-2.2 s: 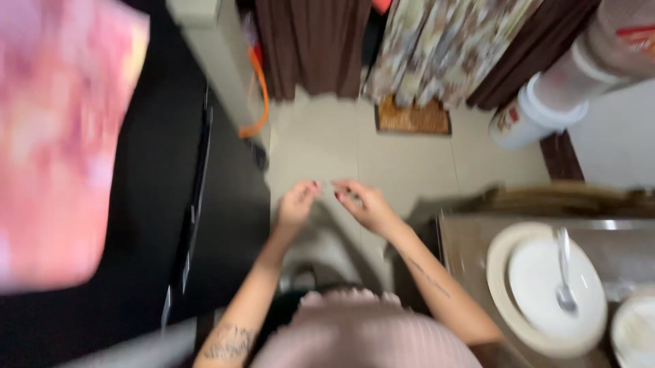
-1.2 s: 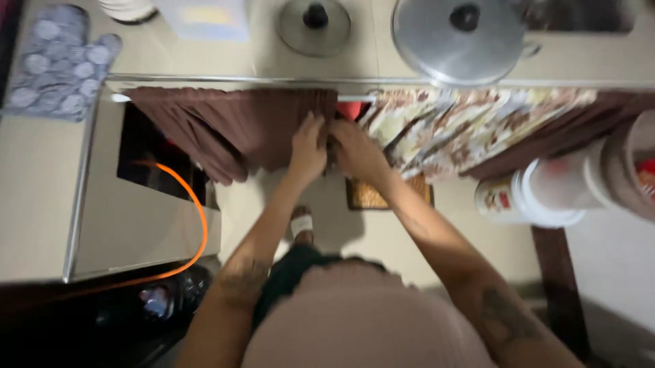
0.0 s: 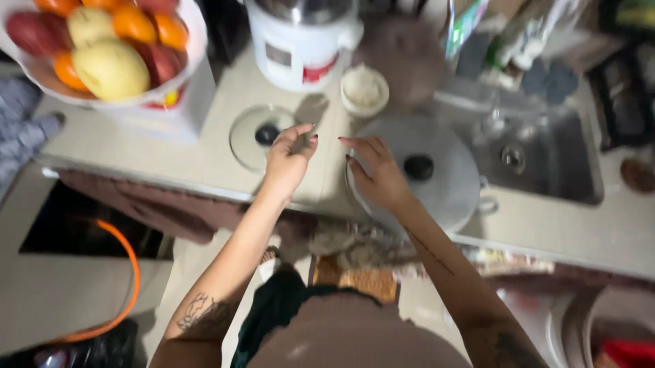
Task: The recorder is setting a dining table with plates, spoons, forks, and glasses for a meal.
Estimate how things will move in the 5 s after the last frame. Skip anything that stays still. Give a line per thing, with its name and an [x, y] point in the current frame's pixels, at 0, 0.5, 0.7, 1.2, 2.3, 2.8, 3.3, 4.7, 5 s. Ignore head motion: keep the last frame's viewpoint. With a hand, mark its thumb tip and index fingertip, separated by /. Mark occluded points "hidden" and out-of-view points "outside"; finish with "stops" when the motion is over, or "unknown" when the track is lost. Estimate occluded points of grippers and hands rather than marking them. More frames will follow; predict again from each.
left hand: [314, 139]/[310, 127] outside outside outside outside outside outside outside outside
right hand: [351, 162]/[342, 141] outside outside outside outside outside outside outside outside

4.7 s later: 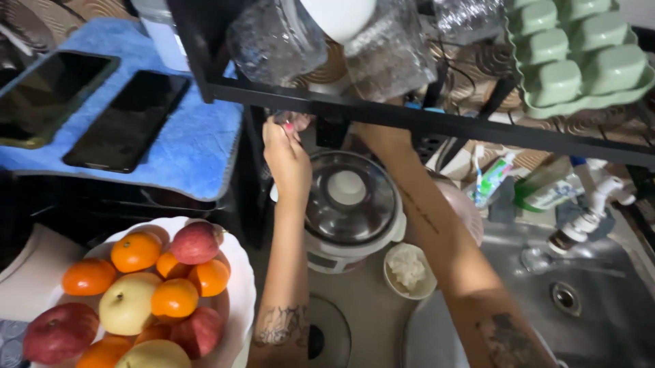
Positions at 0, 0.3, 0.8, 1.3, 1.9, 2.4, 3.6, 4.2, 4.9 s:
silver fork: hidden hidden [413, 166] outside outside outside hidden hidden hidden
left hand: [287, 130]/[289, 115] [292, 128]/[296, 123] [358, 165]/[362, 148] outside outside outside unknown
right hand: [348, 111]/[349, 99] [370, 105]/[372, 86] [423, 183]/[435, 185] outside unknown

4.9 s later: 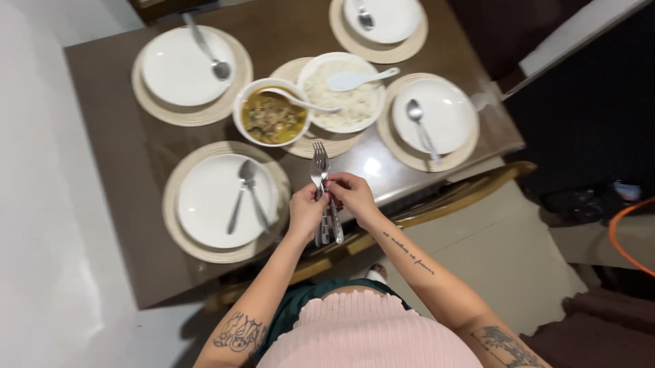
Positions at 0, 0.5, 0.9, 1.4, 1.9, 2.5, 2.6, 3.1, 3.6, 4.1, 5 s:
silver fork: [317, 194] [409, 195] [390, 184] [317, 188] [316, 191] [321, 195] [326, 193] [400, 160] [423, 137] stops
silver fork: [322, 192] [414, 195] [394, 183] [322, 187] [322, 190] [326, 193] [332, 192] [408, 157] [455, 128] [459, 127] [579, 69]
silver fork: [329, 191] [424, 199] [400, 184] [326, 182] [327, 186] [332, 191] [337, 187] [415, 155] [460, 127] [465, 125] [588, 68]
silver spoon: [241, 194] [241, 194] [241, 194] [246, 187] [249, 194] [249, 190] [255, 198] [255, 198] [255, 198] [255, 198] hidden
left hand: [329, 193]/[332, 188] [422, 194]/[420, 194] [318, 181]/[310, 180] [268, 207]/[240, 203] [268, 216]/[256, 218] [276, 215]/[259, 213] [286, 204]/[273, 198] [408, 166]/[410, 169] [425, 140]/[425, 141] [424, 135]/[418, 137] [587, 72]/[589, 76]
right hand: [329, 183]/[325, 182] [424, 201]/[415, 215] [393, 201]/[391, 207] [324, 198]/[326, 206] [324, 202]/[325, 210] [328, 206]/[329, 214] [333, 203]/[334, 212] [410, 172]/[404, 178] [456, 141]/[449, 146] [463, 139]/[452, 140] [590, 82]/[585, 88]

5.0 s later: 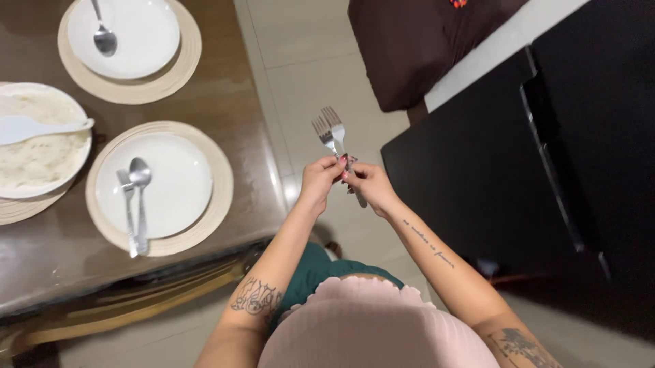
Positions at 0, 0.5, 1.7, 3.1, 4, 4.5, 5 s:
silver fork: [335, 153] [307, 55] outside [122, 7] outside stops
silver fork: [345, 155] [322, 40] outside outside outside outside outside
left hand: [343, 159]/[349, 163] [317, 63]/[321, 62] outside [120, 3]/[126, 7] outside outside outside
right hand: [343, 174]/[340, 178] [323, 72]/[319, 74] outside outside outside outside outside

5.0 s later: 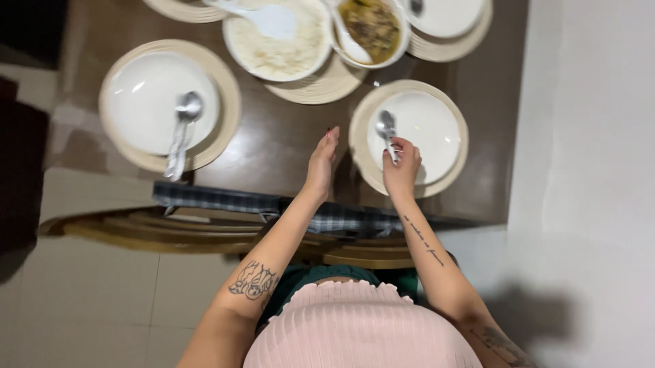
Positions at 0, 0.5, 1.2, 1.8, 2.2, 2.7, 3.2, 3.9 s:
silver fork: [391, 141] [307, 200] hidden hidden hidden hidden hidden hidden
left hand: [328, 134]/[334, 128] [36, 211]/[84, 191] outside outside outside outside outside outside
right hand: [386, 154]/[394, 140] [160, 167]/[158, 158] outside outside outside outside outside outside

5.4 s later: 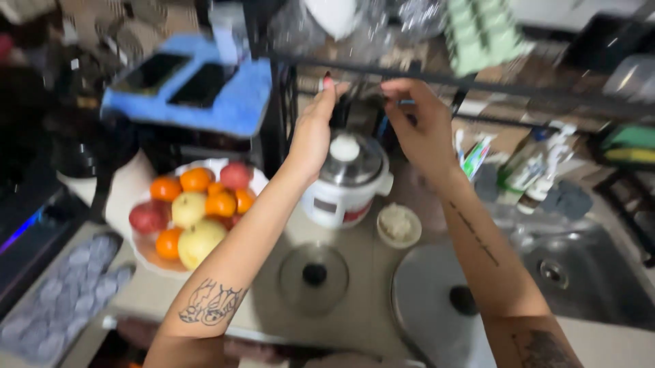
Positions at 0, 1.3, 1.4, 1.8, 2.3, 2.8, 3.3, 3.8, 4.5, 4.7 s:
clear textured drinking glass: [368, 36] [396, 18] [402, 29] [503, 121] outside hidden hidden hidden hidden hidden
left hand: [325, 83]/[346, 86] [352, 19]/[362, 11] [358, 28]/[378, 16] [459, 91]/[510, 93] outside unknown
right hand: [390, 105]/[389, 87] [393, 29]/outside [414, 29]/[431, 3] [479, 137]/[534, 102] outside unknown

